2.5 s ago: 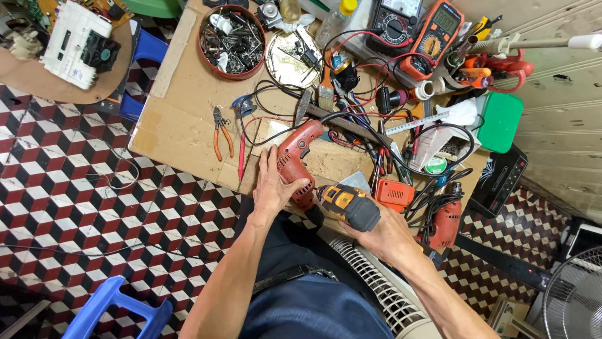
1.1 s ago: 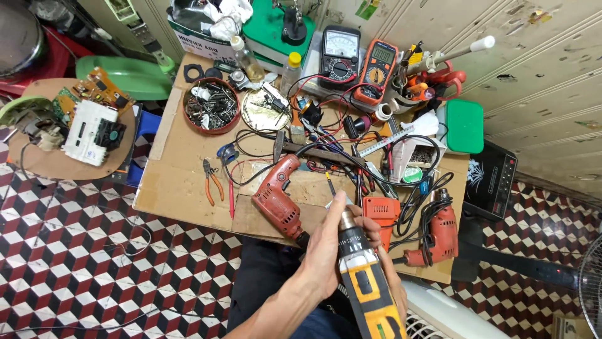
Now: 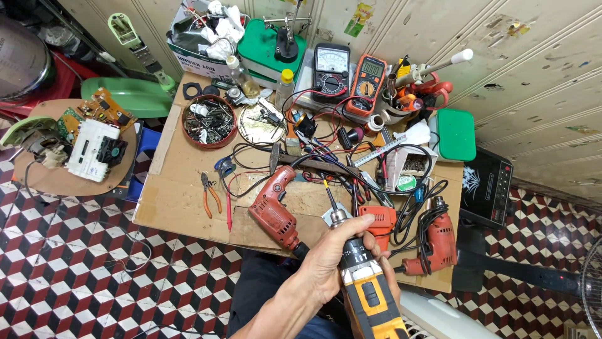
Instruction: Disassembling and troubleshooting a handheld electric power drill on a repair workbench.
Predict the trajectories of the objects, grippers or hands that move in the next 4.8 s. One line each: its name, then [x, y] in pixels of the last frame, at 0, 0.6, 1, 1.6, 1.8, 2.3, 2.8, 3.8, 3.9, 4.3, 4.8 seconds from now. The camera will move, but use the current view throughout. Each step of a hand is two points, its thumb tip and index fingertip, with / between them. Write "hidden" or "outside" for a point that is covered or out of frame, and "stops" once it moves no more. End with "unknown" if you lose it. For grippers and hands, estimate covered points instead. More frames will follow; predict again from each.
red corded power drill: [272, 211] [272, 211] [272, 211] [277, 199] stops
yellow and black cordless drill: [369, 294] [373, 263] [352, 262] [343, 258] [346, 254] [346, 252] [346, 254] [329, 240] [327, 243] [321, 240] [326, 236]
left hand: [367, 217]/[365, 238] [340, 207]/[356, 224] [276, 249]/[280, 251] [283, 238]/[292, 198] [285, 240]/[289, 199] [286, 241]/[289, 198] [287, 240]/[289, 197] [288, 237]/[292, 198] stops
right hand: [386, 258]/[376, 248] [356, 278]/[359, 262] [339, 277]/[343, 264] [331, 270]/[336, 258] [332, 266]/[337, 257] [331, 265]/[338, 255] [331, 268]/[337, 259] [326, 260]/[336, 225] [325, 260]/[333, 228] [318, 256]/[326, 222] [313, 250]/[322, 244]

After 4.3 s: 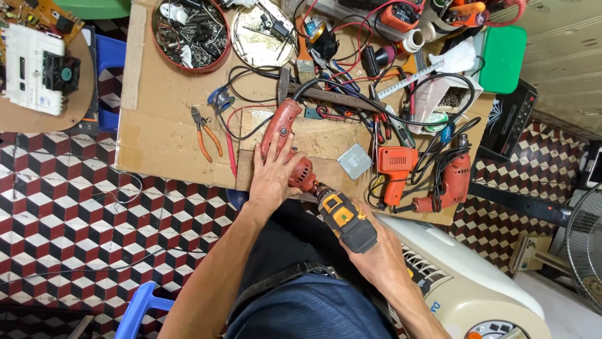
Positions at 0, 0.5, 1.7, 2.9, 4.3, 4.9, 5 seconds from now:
yellow and black cordless drill: [345, 219] [349, 213] [341, 213] [340, 240] [324, 228] [336, 227] [339, 226]
left hand: [296, 193]/[302, 152] [297, 195]/[301, 153] [301, 188]/[319, 160] [301, 186]/[320, 159] [299, 187]/[318, 154] stops
right hand: [341, 238]/[350, 198] [335, 230]/[344, 219] [320, 218]/[349, 204] [315, 235]/[319, 236] [308, 237]/[342, 216] [316, 231]/[328, 226] [322, 224]/[337, 218]

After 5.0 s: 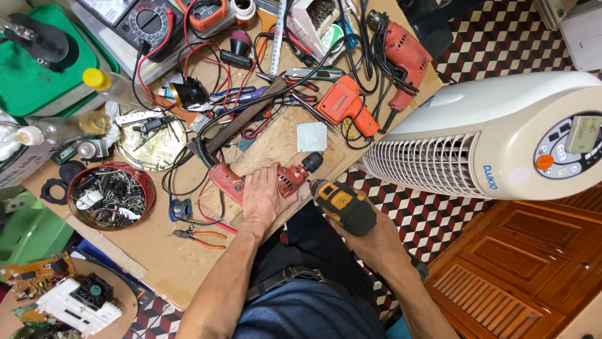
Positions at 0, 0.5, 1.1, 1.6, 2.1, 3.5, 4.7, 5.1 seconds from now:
yellow and black cordless drill: [343, 205] [341, 201] [350, 210] [354, 214] [345, 214] [335, 206] [352, 217] [329, 231]
left hand: [298, 195]/[277, 164] [296, 191]/[277, 163] [293, 197]/[278, 162] [293, 196]/[279, 161] [294, 197]/[280, 161] [296, 197]/[276, 159] [259, 192]/[232, 169] [239, 186]/[244, 182]
right hand: [329, 221]/[336, 200] [329, 223]/[339, 206] [335, 232]/[339, 213] [334, 234]/[338, 229] [330, 234]/[337, 223] [327, 229]/[333, 193] [338, 240]/[344, 218] [315, 257]/[319, 235]

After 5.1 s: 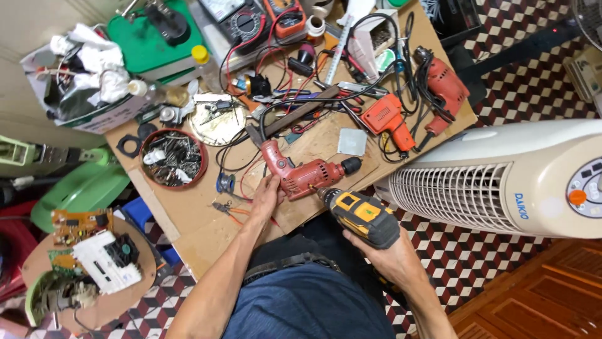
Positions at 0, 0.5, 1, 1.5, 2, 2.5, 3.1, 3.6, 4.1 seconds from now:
yellow and black cordless drill: [362, 216] [328, 220] [320, 220] [304, 240] [307, 242] [306, 247] [307, 242] [329, 231] [319, 218]
left hand: [276, 176]/[279, 176] [288, 174]/[277, 175] [290, 176]/[286, 176] [295, 181]/[282, 176] [293, 179]/[284, 174] [293, 178]/[285, 173] [296, 177]/[285, 178] [271, 164]/[281, 172] [274, 167]/[284, 173]
right hand: [347, 236]/[351, 220] [318, 241]/[324, 223] [311, 243]/[315, 220] [310, 259]/[306, 216] [309, 258]/[313, 218] [305, 261]/[311, 221] [309, 261]/[318, 216] [319, 249]/[326, 216] [309, 236]/[314, 209]

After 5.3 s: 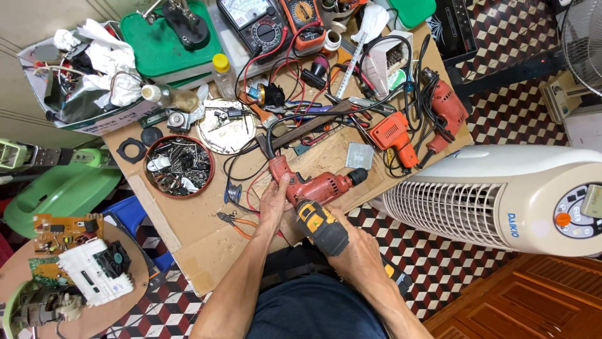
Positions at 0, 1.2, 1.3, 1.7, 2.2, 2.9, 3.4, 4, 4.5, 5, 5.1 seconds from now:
red corded power drill: [306, 189] [305, 189] [305, 188] [306, 187] [308, 186] [304, 188] [301, 187] [302, 185] [304, 178] stops
yellow and black cordless drill: [322, 226] [323, 225] [323, 225] [325, 226] [348, 228] [392, 206] [388, 199] [382, 185] [372, 166] stops
left hand: [285, 176]/[290, 177] [274, 173]/[284, 175] [274, 174]/[284, 176] [275, 173]/[284, 175] [277, 170]/[286, 171] [304, 193]/[282, 179] [301, 193]/[280, 179] [301, 190]/[279, 177] [328, 201]/[322, 162] [326, 194]/[324, 165] [321, 194]/[323, 164]
right hand: [318, 242]/[325, 209] [321, 243]/[326, 206] [321, 242]/[325, 207] [323, 246]/[327, 207] [336, 248]/[342, 224] [374, 220]/[377, 210] [373, 214]/[378, 207] [376, 206]/[379, 191] [377, 188]/[372, 157] [378, 182]/[370, 156] [380, 182]/[372, 156]

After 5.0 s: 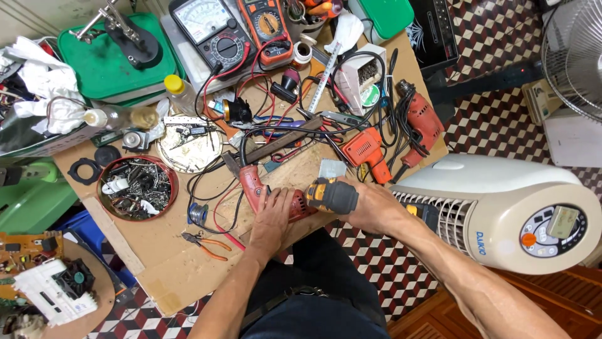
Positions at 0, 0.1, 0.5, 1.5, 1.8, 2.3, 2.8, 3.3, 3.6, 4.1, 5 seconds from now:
red corded power drill: [270, 200] [269, 200] [268, 199] [267, 206] [273, 206] [275, 209] [279, 213] [278, 216] [275, 213] stops
yellow and black cordless drill: [333, 196] [335, 196] [334, 199] [388, 120] [373, 112] [372, 116] stops
red-handled screwdriver: hidden hidden hidden outside outside outside outside [407, 106] [363, 192] [354, 200] [327, 206]
left hand: [294, 218]/[291, 188] [289, 218]/[290, 187] [283, 216]/[289, 185] [309, 215]/[303, 191] [311, 202]/[304, 185] [317, 204]/[290, 186] [318, 208]/[275, 201] [319, 208]/[274, 204] [317, 212]/[272, 202] [318, 210]/[275, 200] [315, 215]/[276, 200]
right hand: [340, 217]/[334, 187] [342, 217]/[335, 187] [336, 223]/[337, 195] [377, 131]/[369, 131] [369, 121]/[365, 122] [377, 2]/outside outside [419, 112]/[416, 99] [374, 197]/[368, 182] [367, 208]/[358, 191] [326, 216]/[322, 208]

